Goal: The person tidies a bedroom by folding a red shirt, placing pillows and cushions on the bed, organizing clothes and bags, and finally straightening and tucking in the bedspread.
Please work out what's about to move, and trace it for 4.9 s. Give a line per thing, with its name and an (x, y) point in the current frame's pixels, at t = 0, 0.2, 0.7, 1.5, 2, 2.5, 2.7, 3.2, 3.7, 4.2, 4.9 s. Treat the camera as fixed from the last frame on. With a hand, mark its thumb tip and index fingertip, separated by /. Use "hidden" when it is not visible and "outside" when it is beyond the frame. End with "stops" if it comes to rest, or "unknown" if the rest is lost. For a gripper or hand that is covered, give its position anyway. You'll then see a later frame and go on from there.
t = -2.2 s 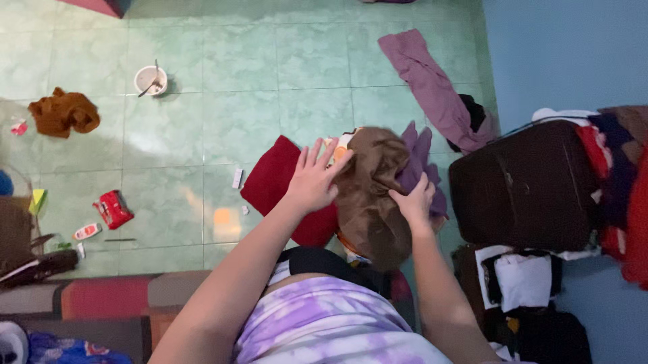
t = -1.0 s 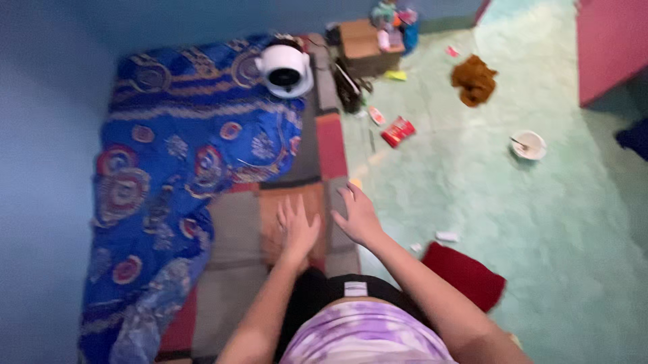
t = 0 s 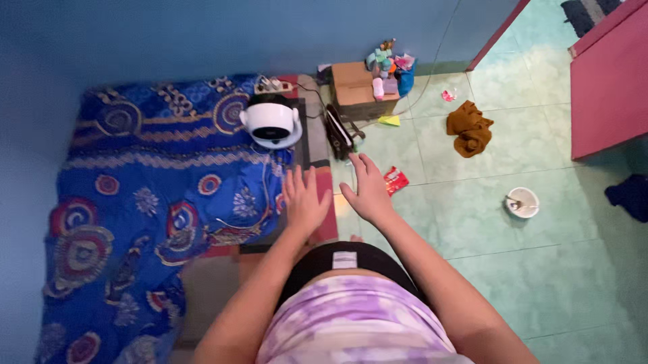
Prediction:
white and black fan: (270, 120) (270, 120) (270, 120) (270, 120) (270, 120) (286, 100) (291, 97) (319, 63) (342, 42) (345, 50) (350, 51)
left hand: (330, 195)/(310, 171) (348, 177)/(326, 156) (337, 149)/(317, 133) (298, 112)/(284, 101) (295, 83)/(284, 74) (256, 104)/(262, 103) (266, 98)/(266, 97) (290, 68)/(290, 65) (320, 47)/(319, 44) (328, 54)/(320, 50) (328, 60)/(316, 56)
right hand: (343, 191)/(354, 159) (366, 171)/(372, 141) (352, 144)/(351, 117) (310, 116)/(309, 94) (304, 107)/(301, 87) (308, 98)/(309, 87) (314, 100)/(315, 93) (347, 70)/(344, 70) (368, 45)/(367, 41) (369, 52)/(367, 50) (379, 58)/(382, 57)

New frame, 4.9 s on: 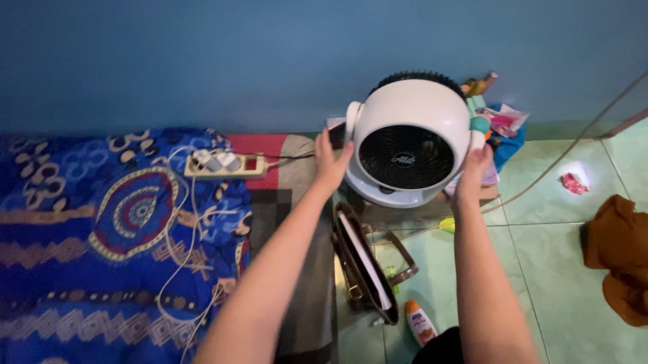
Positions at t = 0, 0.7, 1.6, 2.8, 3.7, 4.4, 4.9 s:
white and black fan: (409, 139) (381, 145) stops
cream power strip: (226, 165) (194, 153) (220, 209) (335, 229) (317, 236) (339, 244) (327, 264)
dark brown handbag: (364, 265) (364, 265) (364, 265) (408, 265) (396, 279) (389, 293) (389, 293)
left hand: (349, 147)/(322, 131) (228, 201)/(199, 187) (244, 235)/(236, 210) (352, 247)/(327, 250) (349, 246)/(324, 249) (365, 266)/(345, 261) (339, 308)/(328, 264)
right hand: (477, 152)/(478, 145) (262, 185)/(269, 158) (292, 219)/(289, 187) (416, 266)/(436, 264) (372, 271)/(381, 272) (370, 250)/(361, 262) (373, 247)/(371, 253)

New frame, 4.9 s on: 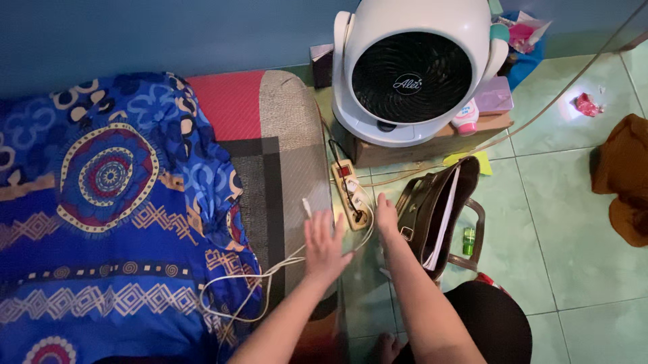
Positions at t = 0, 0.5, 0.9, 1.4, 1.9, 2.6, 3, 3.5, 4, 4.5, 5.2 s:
white charging cables: (258, 275) (267, 252) (331, 233) (333, 228) (392, 176) (384, 168) (366, 164) (370, 155) (358, 143) (378, 142) (504, 200)
left hand: (354, 255)/(339, 211) (340, 247)/(342, 214) (340, 234)/(333, 206) (336, 232)/(334, 208) (352, 194)/(344, 196) (355, 114)/(358, 122) (300, 121)/(303, 124) (270, 117)/(266, 119) (291, 104)/(289, 106) (305, 76)/(301, 84) (359, 149)/(347, 138)
right hand: (382, 194)/(380, 200) (375, 196)/(380, 189) (347, 229)/(349, 218) (351, 241)/(356, 236) (425, 156)/(421, 156) (354, 196)/(348, 190) (414, 192)/(419, 189) (439, 165)/(443, 170) (456, 181)/(473, 155) (397, 170)/(395, 170) (490, 122)/(473, 133)

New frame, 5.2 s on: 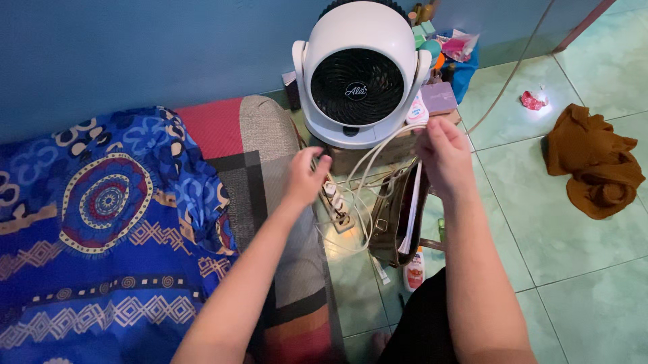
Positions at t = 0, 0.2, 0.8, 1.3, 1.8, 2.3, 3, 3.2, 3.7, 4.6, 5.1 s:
white charging cables: (373, 162) (372, 138) (415, 154) (368, 156) (348, 212) (371, 131) (396, 156) (388, 165) (375, 217) (365, 192) (365, 192)
blue patterned bedsheet: (106, 243) (106, 243) (106, 243) (106, 243) (106, 243) (106, 243) (106, 243) (106, 243) (106, 243) (72, 243) (25, 238)
left hand: (329, 156)/(320, 148) (351, 157)/(365, 127) (382, 185)/(370, 190) (359, 151)/(355, 155) (367, 117)/(361, 119) (366, 157)/(331, 120) (365, 197)/(358, 192) (370, 198)/(364, 195) (382, 215)/(372, 218) (220, 198)/(202, 193) (254, 171)/(252, 173)
right hand: (434, 122)/(422, 132) (420, 121)/(409, 135) (508, 117)/(488, 134) (400, 150)/(422, 121) (333, 191)/(341, 147) (368, 146)/(370, 151) (387, 149)/(388, 157) (380, 160)/(384, 164) (366, 185)/(379, 178) (290, 220)/(294, 206) (272, 165)/(267, 175)

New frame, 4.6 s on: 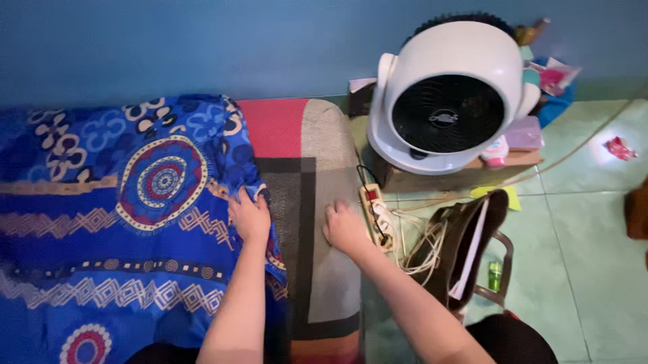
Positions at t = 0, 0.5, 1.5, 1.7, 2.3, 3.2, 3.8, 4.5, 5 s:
blue patterned bedsheet: (132, 227) (88, 220) (213, 234) (239, 249) (123, 210) (148, 167) (159, 152) (159, 152) (159, 147)
left hand: (261, 196)/(244, 188) (298, 174)/(295, 176) (326, 177)/(312, 164) (331, 178)/(314, 165) (313, 200)/(304, 181) (292, 119)/(281, 97) (274, 98)/(266, 84) (291, 109)/(286, 108) (260, 71)/(256, 69)
right hand: (327, 228)/(332, 213) (315, 169)/(308, 178) (338, 160)/(335, 163) (358, 116)/(356, 122) (333, 135)/(338, 128) (306, 126)/(326, 106) (307, 106)/(324, 97) (323, 109)/(333, 97) (326, 117)/(325, 98)

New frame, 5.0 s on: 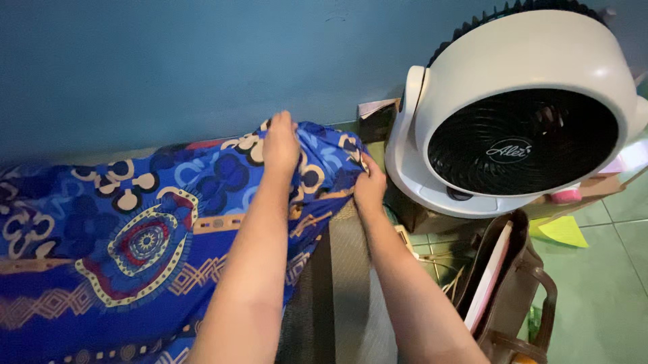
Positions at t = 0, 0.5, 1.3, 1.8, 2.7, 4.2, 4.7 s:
blue patterned bedsheet: (157, 253) (164, 258) (178, 246) (195, 242) (179, 249) (191, 234) (207, 227)
left hand: (291, 123)/(286, 120) (297, 105)/(293, 100) (311, 141)/(310, 131) (312, 154)/(309, 138) (330, 184)/(320, 179) (330, 138)/(323, 136) (334, 121)/(332, 123)
right hand: (365, 174)/(364, 152) (372, 173)/(374, 165) (365, 173)/(377, 161) (364, 177)/(371, 164) (381, 196)/(386, 189) (356, 145)/(357, 149) (382, 151)/(367, 157)

